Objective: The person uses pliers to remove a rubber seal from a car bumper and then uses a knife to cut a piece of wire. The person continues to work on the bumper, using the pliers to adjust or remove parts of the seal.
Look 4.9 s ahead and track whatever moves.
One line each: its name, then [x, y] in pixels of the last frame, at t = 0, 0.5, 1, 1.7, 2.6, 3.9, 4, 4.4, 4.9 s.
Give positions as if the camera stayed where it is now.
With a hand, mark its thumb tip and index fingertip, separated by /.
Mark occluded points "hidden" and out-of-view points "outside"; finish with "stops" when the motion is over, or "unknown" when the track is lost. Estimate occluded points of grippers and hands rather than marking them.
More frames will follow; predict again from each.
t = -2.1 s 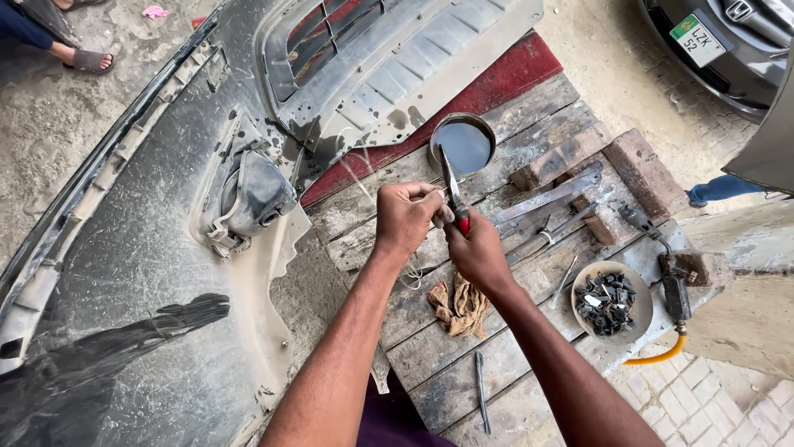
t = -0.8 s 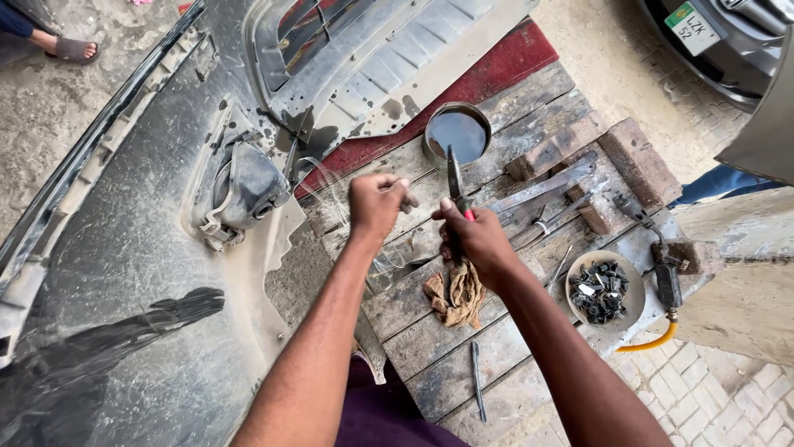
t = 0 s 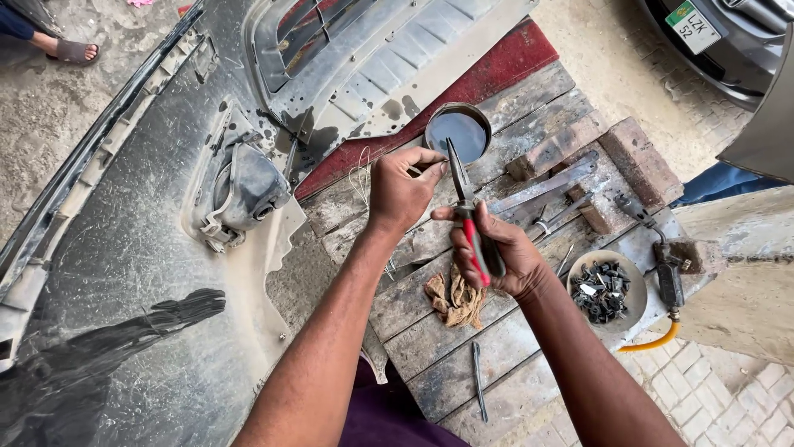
red and grey needle-nose pliers: [465, 206] [462, 203] [449, 209] [464, 201] [460, 204] [459, 204] [460, 207] stops
left hand: [447, 159]/[449, 151] [423, 164]/[425, 166] [421, 167]/[425, 175] [424, 167]/[424, 181] [430, 172]/[430, 184] [436, 172]/[433, 186] [437, 173]/[434, 186] [438, 177]/[441, 178] [436, 173]/[440, 176]
right hand: [481, 202]/[435, 214] [451, 216]/[462, 191] [447, 216]/[442, 243] [446, 214]/[468, 182] [440, 218]/[454, 197] [445, 217]/[456, 198] [443, 219]/[453, 202] [453, 218]/[459, 200] [449, 226]/[457, 192]

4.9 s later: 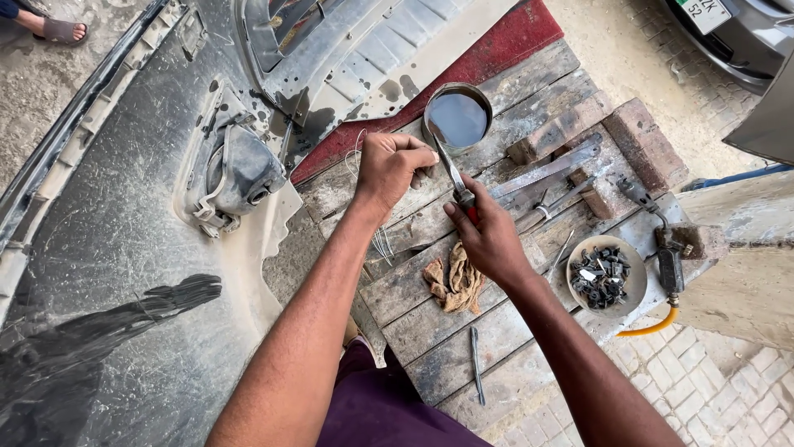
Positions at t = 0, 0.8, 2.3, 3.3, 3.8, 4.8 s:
red and grey needle-nose pliers: [463, 194] [461, 197] [448, 202] [438, 204] [448, 218] [626, 206]
left hand: [434, 157]/[438, 160] [431, 170]/[432, 173] [415, 154]/[416, 162] [153, 4]/[155, 16] [91, 74]/[105, 80] [147, 49]/[135, 84]
right hand: [448, 212]/[456, 177] [445, 219]/[448, 198] [435, 219]/[444, 189] [424, 217]/[431, 205] [433, 230]/[439, 223] [624, 223]/[635, 203]

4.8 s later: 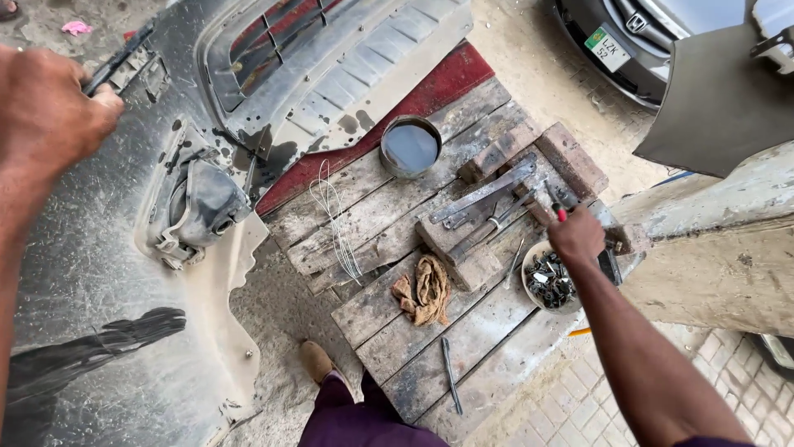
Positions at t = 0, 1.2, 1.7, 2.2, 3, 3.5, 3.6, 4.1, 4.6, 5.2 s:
red and grey needle-nose pliers: [557, 207] [556, 196] stops
left hand: [110, 85]/[97, 116] [105, 84]/[96, 117] [117, 94]/[86, 115] [112, 92]/[79, 116] [111, 99]/[76, 116] [110, 97]/[78, 113] [110, 95]/[78, 111] [107, 98]/[76, 113] stops
right hand: [557, 222]/[564, 204] [553, 195]/[565, 220] stops

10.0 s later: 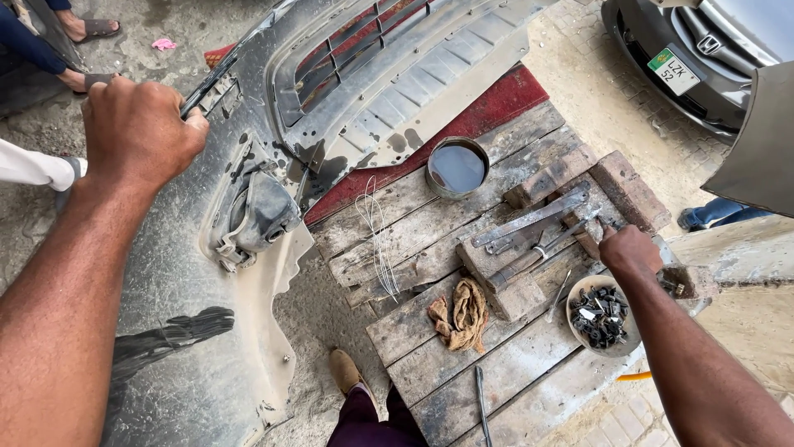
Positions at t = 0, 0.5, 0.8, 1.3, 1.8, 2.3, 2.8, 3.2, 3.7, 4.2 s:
red and grey needle-nose pliers: [605, 225] [605, 227] [605, 227] [608, 231] [609, 228] [618, 227] [619, 231] [617, 231] [617, 231] [584, 173]
left hand: [197, 115]/[174, 130] [195, 118]/[171, 135] [197, 115]/[170, 136] [197, 113]/[165, 129] [194, 113]/[167, 134] [191, 115]/[165, 132] [196, 111]/[169, 124] [179, 121]/[184, 108] [174, 103]/[184, 104] [202, 121]/[186, 101]
right hand: [604, 227]/[613, 254] [604, 227]/[611, 255] [603, 229]/[613, 259] [603, 234]/[619, 259] [601, 235]/[620, 259] [608, 234]/[630, 257] [610, 236]/[630, 260] [608, 235]/[627, 262] [608, 233]/[626, 262] [590, 169]/[577, 176]

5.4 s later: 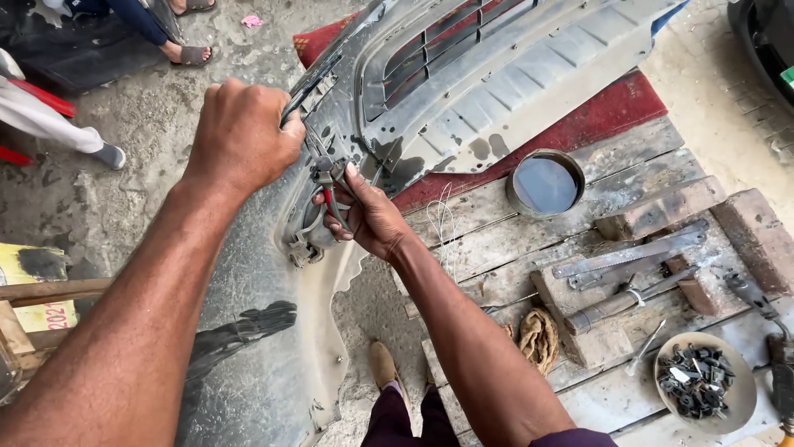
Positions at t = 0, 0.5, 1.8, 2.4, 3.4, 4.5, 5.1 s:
red and grey needle-nose pliers: [328, 175] [320, 175] [323, 178] [321, 174] [313, 186] [276, 188] [276, 187]
left hand: [296, 116]/[278, 136] [293, 117]/[275, 135] [298, 119]/[277, 133] [290, 124]/[285, 116] [294, 114]/[274, 137] [286, 122]/[261, 139] [277, 125]/[250, 138]
right hand: [348, 168]/[318, 182] [337, 177]/[310, 183] [316, 203]/[312, 192] [315, 201]/[312, 188] [312, 220]/[301, 198] [263, 207]/[259, 206] [262, 212]/[261, 208]

